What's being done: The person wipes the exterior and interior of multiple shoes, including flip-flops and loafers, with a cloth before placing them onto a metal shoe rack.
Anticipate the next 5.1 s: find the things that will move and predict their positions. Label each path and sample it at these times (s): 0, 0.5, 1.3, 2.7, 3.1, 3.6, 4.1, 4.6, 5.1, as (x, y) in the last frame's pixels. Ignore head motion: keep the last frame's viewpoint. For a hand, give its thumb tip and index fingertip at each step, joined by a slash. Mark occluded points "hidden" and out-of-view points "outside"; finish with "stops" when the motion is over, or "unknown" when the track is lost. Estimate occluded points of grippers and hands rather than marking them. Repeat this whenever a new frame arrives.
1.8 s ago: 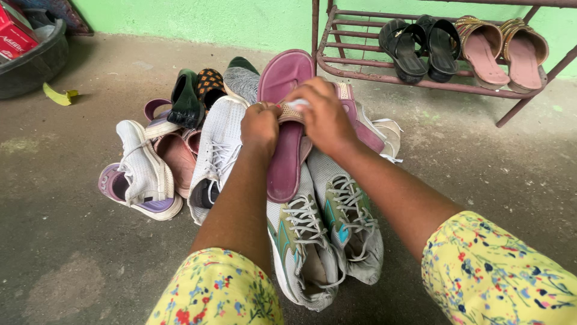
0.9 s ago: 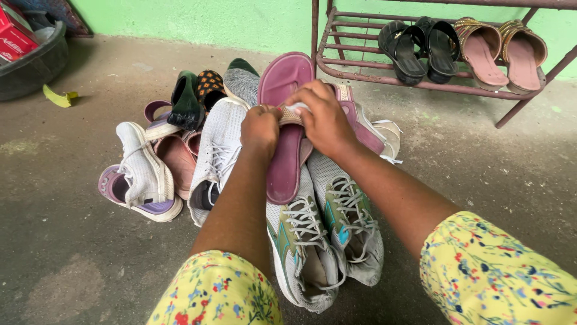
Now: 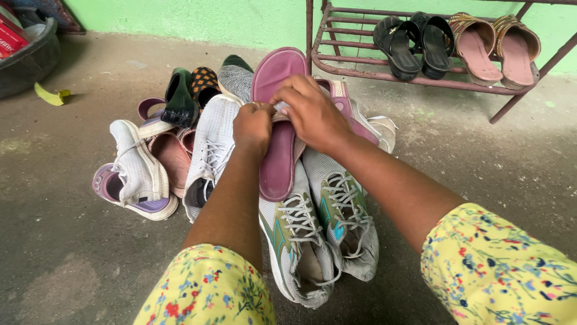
pink flip-flop with beige strap: (279, 124) (279, 124) (280, 122) (283, 122) (282, 122) (275, 115) (265, 111) (262, 107) (260, 109)
pink flip-flop with beige strap: (349, 116) (349, 116) (349, 116) (349, 116) (349, 116) (330, 109) (327, 105) (311, 112) (307, 119)
small white cloth: (281, 107) (284, 107) (288, 108) (308, 95) (309, 101) (355, 94) (345, 121) (324, 132) (333, 113)
left hand: (271, 108)/(271, 114) (270, 108)/(270, 113) (289, 114)/(273, 109) (285, 122)/(267, 110) (285, 122)/(269, 109) (269, 116)/(252, 99) (299, 128)/(298, 84) (303, 109)/(304, 100) (300, 114)/(302, 100)
right hand: (288, 110)/(278, 103) (288, 108)/(278, 102) (291, 111)/(283, 103) (311, 96)/(304, 89) (306, 102)/(302, 94) (347, 91)/(351, 87) (332, 146)/(348, 115) (309, 138)/(315, 128) (321, 97)/(319, 101)

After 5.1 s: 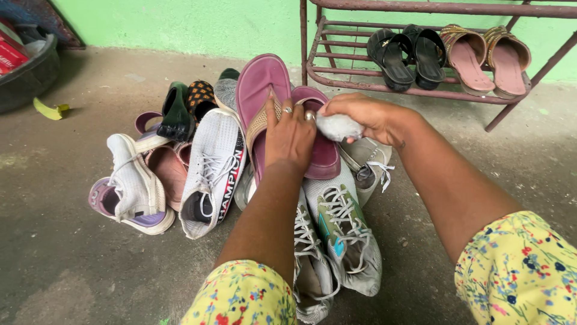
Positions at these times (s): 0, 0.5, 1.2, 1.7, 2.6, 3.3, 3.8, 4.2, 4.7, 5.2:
pink flip-flop with beige strap: (266, 124) (268, 126) (266, 128) (263, 127) (258, 133) (257, 137) (261, 135) (261, 134) (261, 138) (255, 136)
pink flip-flop with beige strap: (318, 137) (320, 137) (321, 136) (318, 136) (318, 140) (320, 164) (325, 163) (324, 164) (326, 162) (312, 133)
small white cloth: (338, 127) (320, 126) (321, 151) (337, 111) (338, 110) (352, 144) (339, 142) (340, 143) (347, 127) (325, 135)
left hand: (306, 128)/(307, 115) (303, 137)/(302, 127) (302, 148)/(301, 141) (296, 141)/(295, 129) (294, 132)/(291, 131) (299, 142)/(294, 138) (306, 134)/(297, 130) (308, 135)/(297, 129) (310, 131)/(300, 126) (309, 119)/(290, 116)
right hand: (326, 113)/(323, 116) (327, 132)/(318, 120) (325, 158)/(322, 151) (334, 112)/(325, 97) (333, 103)/(336, 98) (335, 152)/(336, 145) (336, 142)/(326, 136) (334, 160)/(334, 160) (350, 126)/(347, 116) (330, 146)/(326, 134)

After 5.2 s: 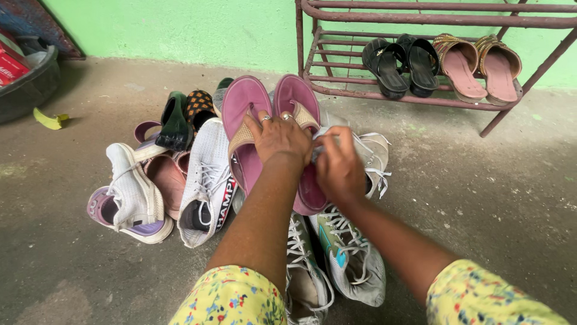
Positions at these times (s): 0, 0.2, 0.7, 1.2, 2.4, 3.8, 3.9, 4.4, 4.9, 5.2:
left hand: (303, 127)/(285, 124) (307, 128)/(283, 123) (306, 131)/(284, 126) (308, 136)/(283, 130) (307, 135)/(287, 140) (308, 131)/(291, 135) (308, 131)/(291, 138) (305, 130)/(289, 138) stops
right hand: (325, 154)/(320, 142) (294, 185)/(296, 157) (288, 155)/(303, 139) (301, 195)/(296, 168) (299, 156)/(308, 149) (300, 151)/(310, 140) (298, 153)/(314, 137) (303, 158)/(303, 146) (307, 167)/(307, 160) (302, 150)/(307, 139)

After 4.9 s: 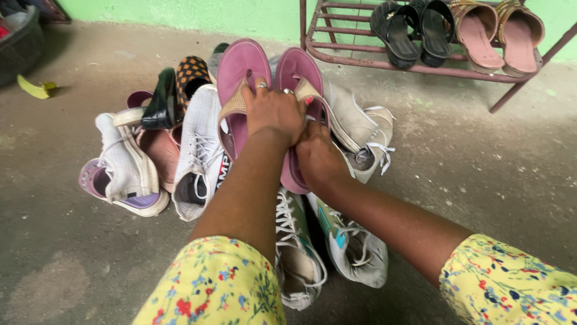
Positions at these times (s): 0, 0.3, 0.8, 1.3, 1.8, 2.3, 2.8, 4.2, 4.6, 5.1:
pink flip-flop with beige strap: (303, 119) (302, 119) (303, 121) (304, 120) (305, 120) (304, 109) stops
small white cloth: hidden hidden hidden hidden hidden (313, 135) (299, 159) (301, 161) (295, 154) (298, 180)
left hand: (305, 100)/(286, 108) (303, 98)/(284, 107) (304, 99)/(286, 107) (305, 100)/(285, 106) (301, 103)/(280, 103) (297, 104)/(286, 103) (294, 110)/(283, 107) (301, 111)/(283, 106) (294, 110)/(281, 108) (303, 113)/(280, 108)
right hand: (306, 140)/(306, 132) (300, 121)/(307, 110) (318, 144)/(317, 146) (313, 137)/(299, 123) (309, 166)/(308, 164) (316, 147)/(313, 142) (312, 157)/(299, 153) (310, 153)/(314, 152) (296, 152)/(300, 145) (311, 187)/(305, 180)

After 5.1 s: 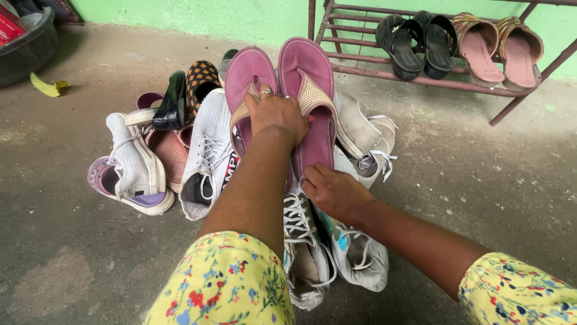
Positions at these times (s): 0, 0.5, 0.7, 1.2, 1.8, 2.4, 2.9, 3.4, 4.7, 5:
pink flip-flop with beige strap: (312, 113) (314, 112) (313, 113) (312, 112) (314, 111) (315, 113) (314, 112) (316, 127) (308, 125) (307, 124)
small white cloth: (304, 184) (304, 168) (303, 182) (308, 171) (309, 168) (309, 173) (313, 155) (343, 129) (322, 146) (321, 151)
left hand: (310, 119)/(289, 113) (312, 118)/(289, 114) (310, 121)/(289, 116) (312, 119)/(290, 114) (310, 121)/(290, 116) (312, 122)/(290, 116) (311, 120)/(290, 115) (333, 109)/(307, 105) (322, 115)/(300, 114) (321, 116)/(300, 116)
right hand: (316, 191)/(311, 184) (315, 167)/(311, 159) (319, 189)/(311, 182) (318, 170)/(315, 161) (316, 163)/(317, 158) (314, 166)/(318, 158) (322, 147)/(325, 143) (345, 128)/(340, 116) (319, 156)/(315, 144) (321, 149)/(320, 137)

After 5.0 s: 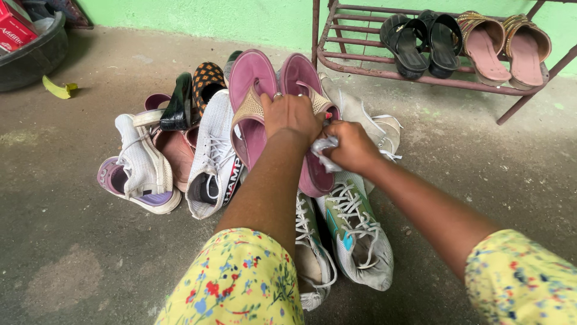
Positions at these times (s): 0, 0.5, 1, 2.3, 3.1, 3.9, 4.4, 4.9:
pink flip-flop with beige strap: (310, 125) (316, 114) (318, 113) (314, 115) (316, 115) stops
small white cloth: (325, 151) (321, 138) (317, 146) (320, 123) hidden (322, 129) stops
left hand: (324, 116)/(304, 116) (317, 107)/(302, 120) (316, 110)/(301, 119) stops
right hand: (325, 150)/(323, 137) (334, 139)/(323, 122) (336, 153)/(318, 132) (332, 151)/(318, 127) (328, 139)/(321, 125) (337, 155)/(318, 134) (336, 155)/(317, 133) (330, 149)/(319, 130)

